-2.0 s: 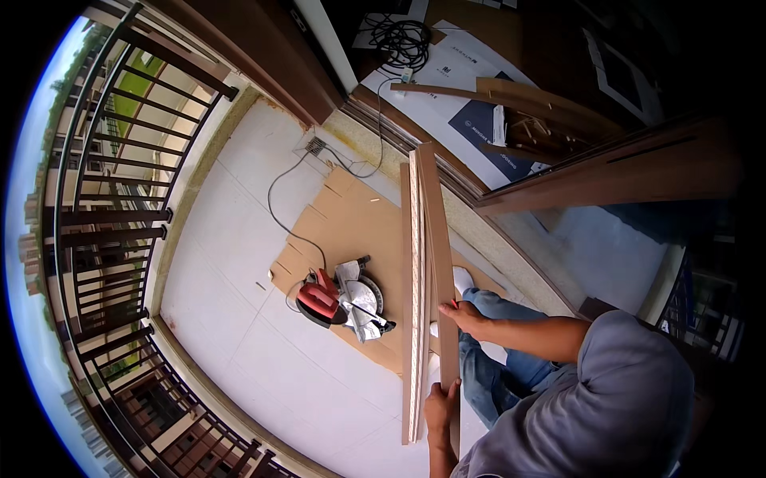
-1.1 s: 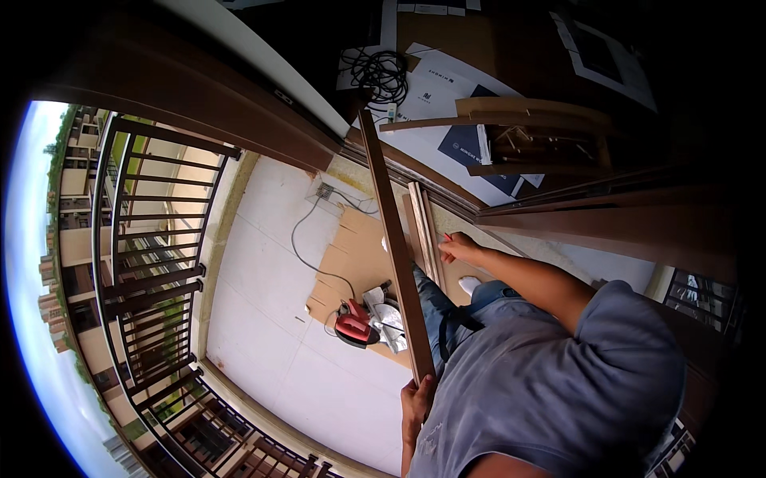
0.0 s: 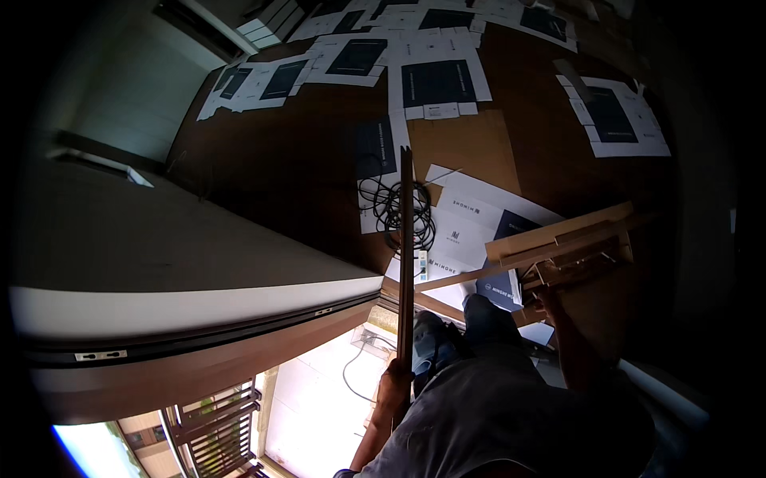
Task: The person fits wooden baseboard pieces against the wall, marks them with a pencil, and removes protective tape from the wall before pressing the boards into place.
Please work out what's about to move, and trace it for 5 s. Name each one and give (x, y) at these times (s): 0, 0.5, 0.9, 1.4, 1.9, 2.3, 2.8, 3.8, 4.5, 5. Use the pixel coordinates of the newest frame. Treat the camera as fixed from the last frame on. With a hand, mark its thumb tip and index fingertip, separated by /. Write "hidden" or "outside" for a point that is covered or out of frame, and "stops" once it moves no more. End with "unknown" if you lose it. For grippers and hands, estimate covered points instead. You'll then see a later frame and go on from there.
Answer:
long brown baseboard: (405, 287) (404, 200) (386, 128) (351, 94) (311, 73) (270, 86) (224, 108) (175, 143) (159, 147) (152, 152)
long brown baseboard: (410, 287) (412, 200) (394, 133) (361, 100) (320, 81) (281, 92) (234, 113) (184, 145) (165, 149) (158, 154)
red pencil: hidden hidden hidden hidden (413, 40) (345, 48) (311, 62) (223, 94) (187, 105) (181, 116)
left hand: (411, 373)/(405, 368) (419, 269)/(418, 266) (410, 179)/(405, 181) (375, 124)/(371, 133) (333, 85)/(331, 95) (290, 87)/(292, 95) (236, 104)/(236, 112) (181, 139)/(182, 144) (161, 144)/(161, 148) (154, 152)/(155, 155)
right hand: (538, 292)/(536, 294) (549, 245)/(548, 250) (522, 103)/(522, 109) (486, 116)/(487, 119) (409, 36)/(410, 38) (339, 47)/(343, 49) (310, 65)/(313, 66) (222, 96)/(224, 96) (187, 106)/(188, 107) (181, 117)/(182, 117)

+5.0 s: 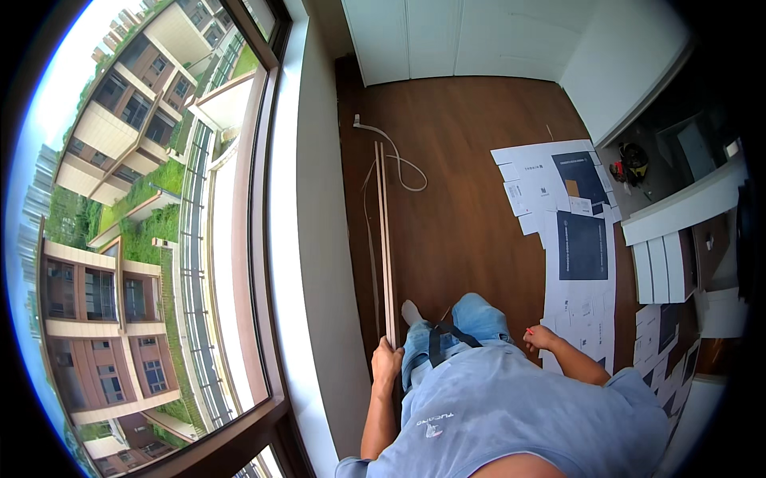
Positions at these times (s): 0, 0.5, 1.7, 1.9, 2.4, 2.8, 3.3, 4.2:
long brown baseboard: (387, 275) (386, 183) (353, 152) (352, 152) (347, 158) (346, 167) (342, 169) (346, 198)
long brown baseboard: (393, 275) (393, 190) (358, 154) (357, 153) (365, 160) stops
red pencil: (529, 331) (449, 193) hidden hidden (366, 144) (363, 143) (343, 151) (345, 144)
left hand: (401, 349)/(391, 344) (404, 242)/(392, 239) (373, 229)/(367, 236) (368, 224)/(362, 229) (356, 206)/(353, 209) (353, 207)/(348, 208) (356, 214)/(350, 211) (353, 269)/(355, 271)
right hand: (525, 336)/(525, 340) (445, 196)/(448, 203) (351, 137)/(357, 141) (352, 138)/(356, 142) (363, 147)/(365, 149) (361, 143)/(367, 144) (340, 155)/(343, 152) (340, 151)/(341, 147)

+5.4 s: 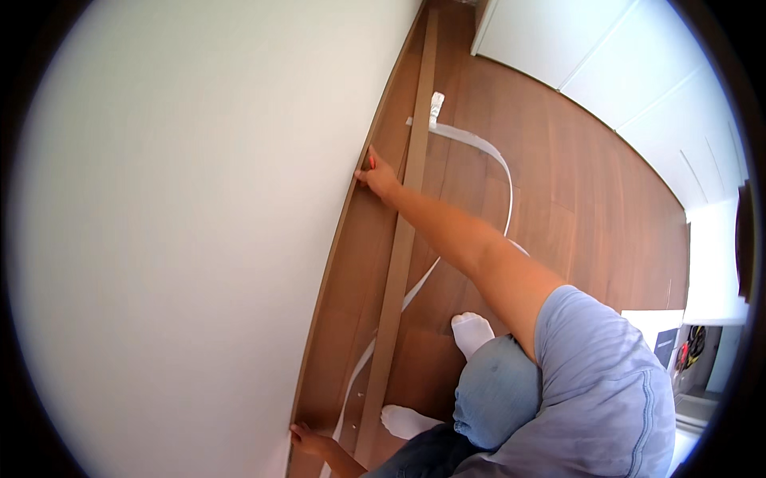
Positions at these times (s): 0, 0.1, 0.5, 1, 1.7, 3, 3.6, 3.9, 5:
long brown baseboard: (339, 227) (336, 226) (337, 218) (337, 221) (342, 216) (354, 198) stops
long brown baseboard: (403, 233) (403, 233) (403, 233) (403, 233) (402, 228) (406, 181) stops
red pencil: (372, 161) (366, 162) (368, 162) (367, 168) (416, 171) (478, 124) (479, 131) (476, 111) (476, 111)
left hand: (289, 427)/(292, 425) (291, 427)/(291, 425) (289, 422)/(291, 421) (291, 423)/(292, 421) (305, 422)/(302, 425) (436, 74)/(429, 63) (427, 54)/(426, 47) (426, 56)/(424, 50) (427, 65)/(424, 59)
right hand: (356, 173)/(371, 145) (355, 174)/(371, 147) (353, 174)/(370, 149) (356, 178)/(368, 156) (404, 182)/(425, 168) (479, 138)/(470, 121) (479, 143)/(470, 124) (450, 59)/(448, 45) (468, 12)/(470, 12)

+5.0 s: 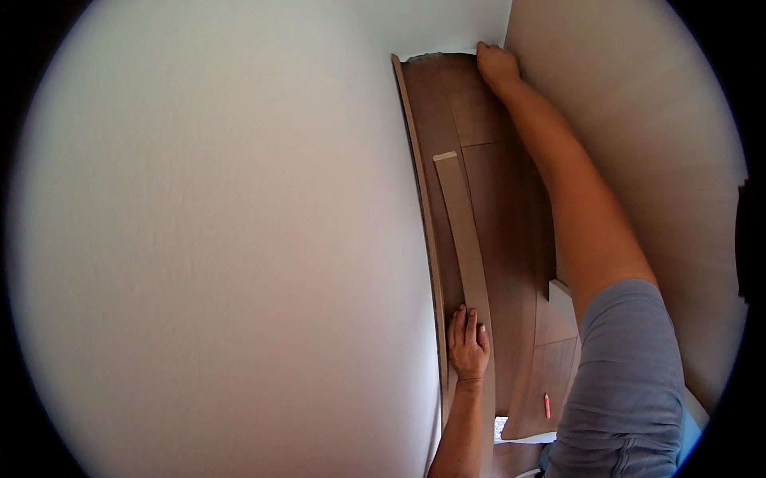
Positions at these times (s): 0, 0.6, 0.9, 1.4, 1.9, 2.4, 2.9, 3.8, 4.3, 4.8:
long brown baseboard: (486, 370) (486, 370) (486, 370) (486, 370) (486, 370) (486, 370) (486, 370) (486, 370) (486, 370) (463, 400)
red pencil: (547, 406) (547, 406) (547, 406) (547, 406) (547, 406) (547, 406) (590, 400) (641, 386) (587, 415) (629, 434)
short piece of white tape: (449, 51) (431, 67) (440, 61) (460, 152) (562, 372) (559, 363) (558, 389) stops
left hand: (481, 325)/(474, 310) (481, 323)/(473, 308) (482, 325)/(474, 309) (480, 322)/(473, 307) (478, 320)/(470, 305) (490, 428)/(483, 419) outside outside outside outside
right hand: (487, 54)/(489, 49) (442, 87)/(444, 81) (440, 96)/(428, 83) (464, 158)/(475, 149) (558, 383)/(562, 376) (554, 372)/(560, 362) (535, 403)/(544, 391) (633, 380)/(639, 385) (588, 408)/(591, 401) (631, 424)/(636, 420)

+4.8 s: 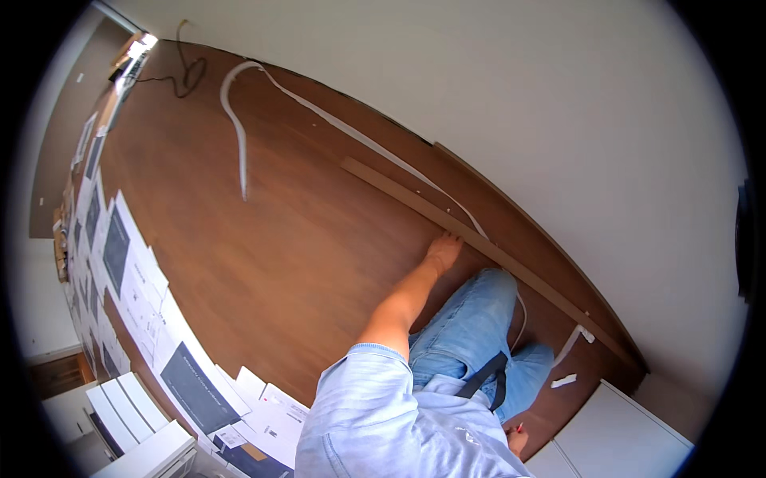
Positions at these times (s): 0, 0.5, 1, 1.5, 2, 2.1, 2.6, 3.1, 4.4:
long brown baseboard: (500, 257) (501, 264) (467, 278) (432, 290) (402, 256) (414, 258) (356, 174) (321, 110) (328, 86)
red pencil: (519, 428) (542, 399) (564, 365) (552, 367) (533, 369) (529, 366) (594, 387) (509, 243) (460, 239)
left hand: (454, 250)/(460, 244) (468, 239)/(471, 235) (461, 294)/(476, 283) (393, 330)/(415, 318) (419, 305)/(431, 297) (437, 303)/(447, 300) (335, 161)/(345, 153) (345, 140)/(355, 140) (400, 131)/(394, 128)
right hand: (513, 427)/(510, 431) (510, 424)/(509, 425) (549, 366)/(562, 358) (557, 365)/(566, 356) (529, 371)/(540, 362) (524, 367)/(536, 353) (578, 388)/(596, 372) (491, 256)/(513, 251) (456, 243)/(458, 237)

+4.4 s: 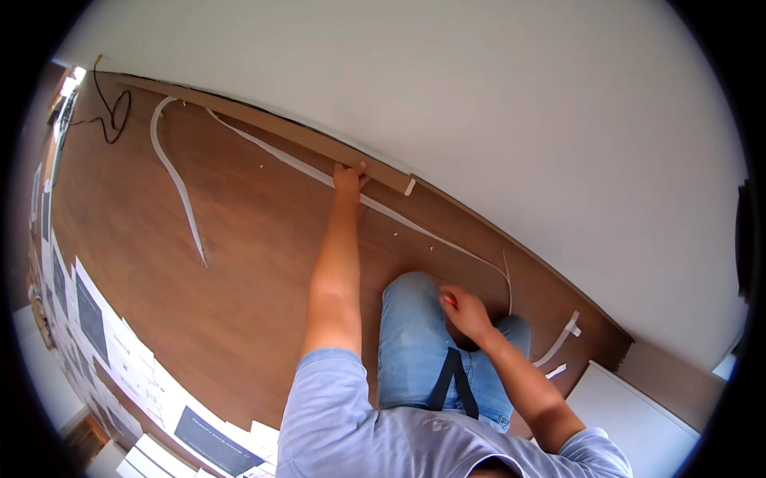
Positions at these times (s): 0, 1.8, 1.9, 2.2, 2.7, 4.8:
long brown baseboard: (269, 122) (237, 144) stops
red pencil: (449, 299) (508, 359) (507, 361) (512, 355) (511, 412) hidden
left hand: (362, 164)/(354, 159) (376, 334)/(373, 329) (377, 338)/(373, 333) (425, 373)/(404, 345) (439, 465)/(420, 445) unknown
right hand: (443, 299)/(444, 290) (507, 363)/(508, 358) (507, 363)/(509, 358) (511, 359)/(513, 354) (508, 414)/(513, 410) (381, 354)/(413, 349)

